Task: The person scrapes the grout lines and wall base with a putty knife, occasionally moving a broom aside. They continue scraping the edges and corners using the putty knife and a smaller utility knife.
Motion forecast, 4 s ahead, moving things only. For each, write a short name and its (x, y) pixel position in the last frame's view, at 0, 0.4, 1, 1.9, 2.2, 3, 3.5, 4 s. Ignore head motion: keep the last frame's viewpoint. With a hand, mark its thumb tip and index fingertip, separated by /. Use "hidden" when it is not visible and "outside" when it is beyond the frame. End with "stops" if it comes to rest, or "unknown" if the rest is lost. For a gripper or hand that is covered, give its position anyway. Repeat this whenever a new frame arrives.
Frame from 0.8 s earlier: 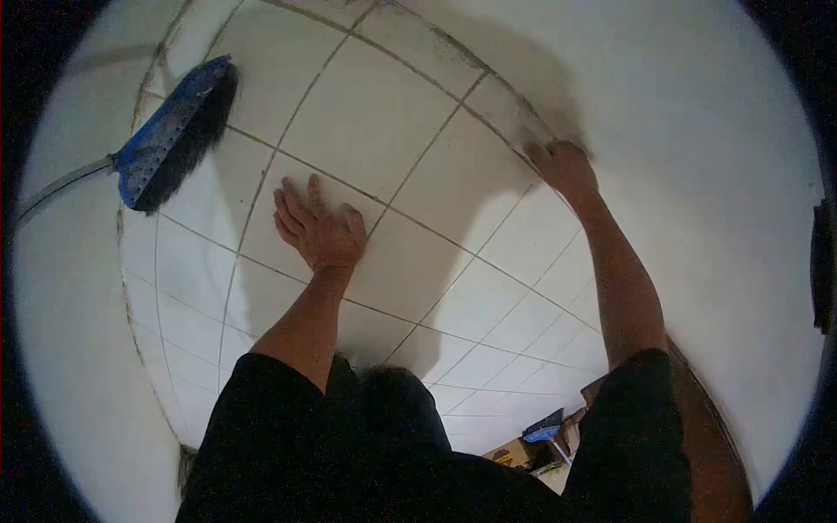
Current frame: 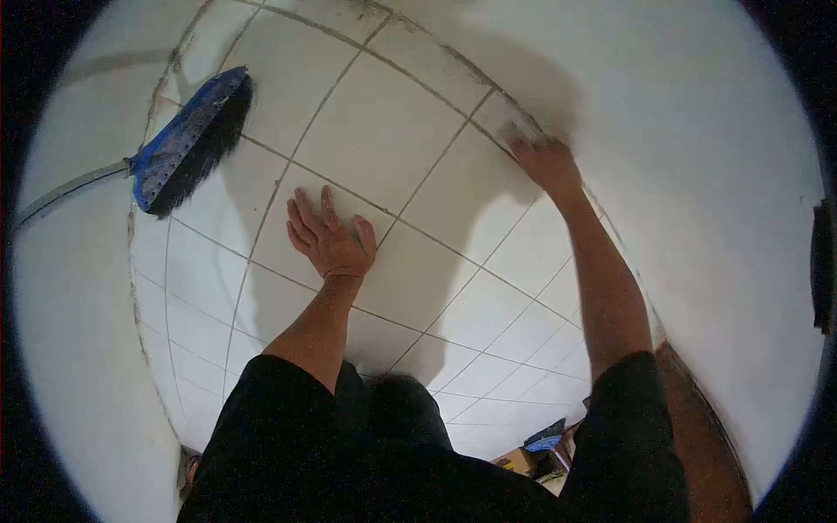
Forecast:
putty knife with green and black handle: (526, 137) (547, 164) (524, 137) (527, 133) (564, 286) (440, 473) (425, 460) (424, 455)
left hand: (356, 220)/(324, 187) (356, 218)/(323, 188) (355, 218)/(323, 187) (357, 221)/(326, 193) (357, 223)/(322, 196) (281, 320)/(285, 304) (265, 397)/(258, 382) (272, 438)/(260, 418)
right hand: (507, 147)/(532, 156) (537, 160)/(556, 181) (514, 138)/(535, 146) (505, 132)/(519, 157) (554, 286)/(562, 305) (433, 480)/(439, 467) (419, 463)/(425, 455) (418, 460)/(429, 451)

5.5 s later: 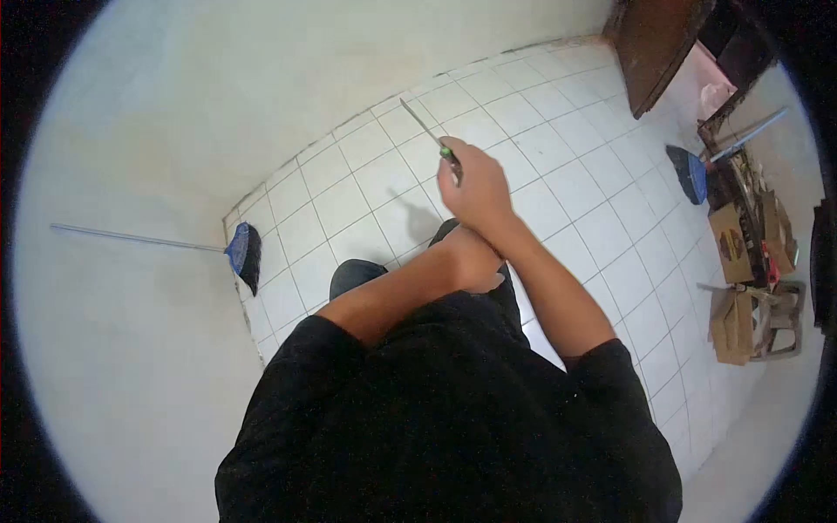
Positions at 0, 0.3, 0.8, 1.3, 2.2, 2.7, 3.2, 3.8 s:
putty knife with green and black handle: (437, 141) (404, 158) (409, 202) (513, 210) (488, 106) (479, 100) (479, 100) (470, 88)
left hand: (498, 278)/(502, 249) (491, 300)/(505, 272) (517, 258)/(520, 292) (426, 200)/(440, 202) (437, 164)/(404, 168) (416, 194)/(389, 189) (427, 158)/(410, 166) (478, 84)/(478, 74)
right hand: (445, 164)/(445, 142) (434, 173)/(422, 158) (436, 235)/(430, 225) (516, 220)/(518, 207) (486, 102)/(494, 97) (555, 103)/(571, 105) stops

